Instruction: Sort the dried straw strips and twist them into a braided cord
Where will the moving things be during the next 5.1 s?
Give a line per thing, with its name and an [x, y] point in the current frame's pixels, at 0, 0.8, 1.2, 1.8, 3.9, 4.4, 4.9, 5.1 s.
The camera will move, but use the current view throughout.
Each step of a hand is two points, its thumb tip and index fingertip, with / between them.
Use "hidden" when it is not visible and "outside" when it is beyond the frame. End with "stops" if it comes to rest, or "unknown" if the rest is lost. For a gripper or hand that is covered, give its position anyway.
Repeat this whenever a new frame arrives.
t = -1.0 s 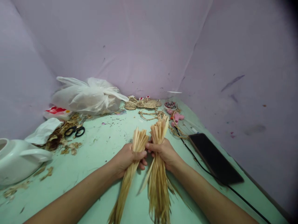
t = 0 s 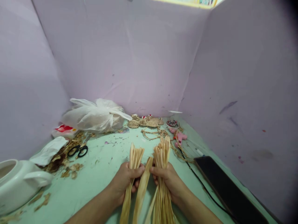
thick bundle of dried straw strips: [162, 185] [158, 203] [162, 199] [161, 198] [168, 191] [159, 201] [158, 203] [158, 203]
thin bunch of dried husk strips: [129, 185] [130, 202] [124, 197] [129, 197] [111, 172] [126, 197] [125, 202] [125, 202]
left hand: [146, 166]/[144, 170] [147, 167]/[142, 173] [140, 159]/[138, 166] [141, 169]/[138, 167] [131, 160]/[135, 156] [145, 176]/[140, 173] [147, 175]/[141, 176] [146, 176]/[140, 176]
right hand: [150, 167]/[151, 166] [142, 178]/[141, 175] [150, 170]/[153, 167] [150, 171]/[153, 167] [158, 160]/[158, 153] [146, 174]/[143, 167] stops

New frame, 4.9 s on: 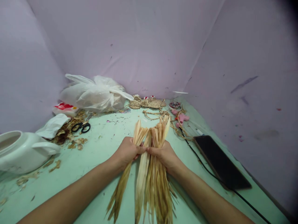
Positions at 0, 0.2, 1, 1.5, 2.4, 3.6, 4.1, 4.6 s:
thick bundle of dried straw strips: [158, 171] [157, 171] [167, 156] [165, 168] [158, 163] [159, 169] [156, 168] [159, 168]
thin bunch of dried husk strips: [127, 169] [127, 169] [107, 140] [123, 158] [137, 167] [136, 170] [134, 168] [132, 168]
left hand: [148, 149]/[142, 150] [147, 150]/[141, 150] [122, 122]/[119, 122] [134, 132]/[131, 131] [152, 157]/[149, 145] [150, 145]/[149, 143] [149, 142]/[146, 142] [143, 141]/[142, 142]
right hand: [145, 149]/[143, 143] [146, 149]/[144, 142] [163, 139]/[163, 137] [157, 140]/[156, 137] [144, 146]/[148, 146] [149, 145]/[149, 143] [146, 147]/[147, 146] [149, 147]/[148, 143]

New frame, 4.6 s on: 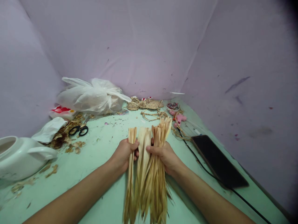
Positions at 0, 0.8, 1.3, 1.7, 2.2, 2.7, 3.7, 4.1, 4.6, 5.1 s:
thick bundle of dried straw strips: [157, 169] [157, 168] [158, 170] [157, 171] [168, 163] [183, 163] [158, 172] [162, 171] [195, 159] [167, 167]
thin bunch of dried husk strips: [131, 170] [132, 168] [133, 171] [133, 172] [125, 157] [117, 154] [129, 169] [129, 167] [106, 152] [123, 160]
left hand: [142, 142]/[140, 144] [143, 146]/[143, 141] [147, 150]/[146, 145] [150, 151]/[147, 146] [138, 142]/[135, 143] [131, 138]/[130, 137] [149, 150]/[141, 152] [147, 148]/[146, 149] [126, 136]/[120, 136] [138, 146]/[134, 145]
right hand: [147, 148]/[146, 144] [148, 145]/[149, 144] [147, 151]/[144, 142] [148, 152]/[142, 141] [164, 142]/[165, 136] [174, 136]/[170, 130] [144, 153]/[140, 145] [152, 151]/[153, 148] [188, 133]/[185, 126] [156, 141]/[155, 137]

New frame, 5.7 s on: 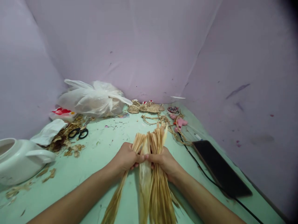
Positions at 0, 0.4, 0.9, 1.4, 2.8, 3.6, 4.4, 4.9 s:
thick bundle of dried straw strips: [159, 174] [158, 173] [170, 165] [174, 166] [161, 177] [159, 174] [158, 172] [161, 172]
thin bunch of dried husk strips: [128, 171] [129, 168] [111, 156] [99, 148] [127, 176] [129, 172] [128, 173] [131, 168]
left hand: [144, 160]/[143, 160] [147, 159]/[145, 160] [128, 136]/[125, 136] [116, 127]/[112, 128] [140, 146]/[141, 151] [143, 147]/[137, 150] [147, 153]/[144, 146] [143, 149]/[140, 143]
right hand: [144, 157]/[140, 154] [146, 157]/[139, 154] [162, 141]/[164, 138] [166, 140]/[163, 136] [149, 154]/[151, 153] [150, 149]/[152, 148] [150, 148]/[152, 148] [152, 145]/[155, 145]

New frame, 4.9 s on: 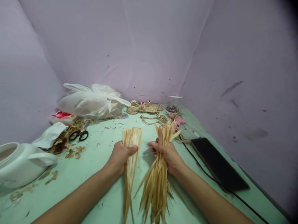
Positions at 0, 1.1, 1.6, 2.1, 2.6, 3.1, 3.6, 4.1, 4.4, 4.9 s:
thick bundle of dried straw strips: [160, 169] [157, 176] [168, 159] [168, 170] [156, 177] [155, 178] [161, 165] [163, 168] [157, 178] [160, 173]
thin bunch of dried husk strips: [130, 167] [133, 174] [112, 148] [118, 164] [129, 170] [130, 172] [96, 135] [109, 140] [129, 160] [132, 171]
left hand: [141, 148]/[139, 143] [150, 154]/[147, 154] [127, 137]/[119, 138] [132, 142]/[132, 141] [146, 149]/[141, 154] [145, 157]/[141, 158] [105, 120]/[107, 119] [123, 129]/[117, 131] [146, 151]/[142, 154] [139, 144]/[144, 145]
right hand: [150, 144]/[153, 144] [145, 156]/[142, 147] [164, 139]/[166, 137] [157, 143]/[155, 139] [144, 157]/[140, 149] [145, 156]/[142, 148] [156, 146]/[158, 144] [153, 146]/[152, 142] [145, 159]/[140, 153] [149, 150]/[151, 148]

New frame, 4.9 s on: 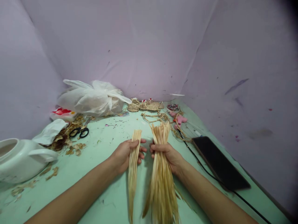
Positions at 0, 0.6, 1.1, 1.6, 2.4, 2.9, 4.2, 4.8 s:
thick bundle of dried straw strips: [161, 170] [158, 172] [159, 171] [160, 168] [158, 166] [154, 169] [154, 172] [155, 172]
thin bunch of dried husk strips: [133, 168] [139, 169] [139, 168] [128, 162] [129, 161] [132, 172] [133, 169] [132, 165]
left hand: [140, 141]/[145, 142] [143, 140]/[147, 145] [143, 140]/[146, 143] [136, 136]/[139, 137] [142, 146]/[138, 143] [152, 156]/[150, 159] [148, 151]/[144, 153] [145, 145]/[142, 150]
right hand: [151, 148]/[152, 146] [147, 150]/[147, 143] [149, 149]/[145, 141] [154, 143]/[153, 137] [152, 141]/[155, 140] [149, 146]/[149, 141] [145, 152]/[144, 144] [147, 151]/[146, 144]

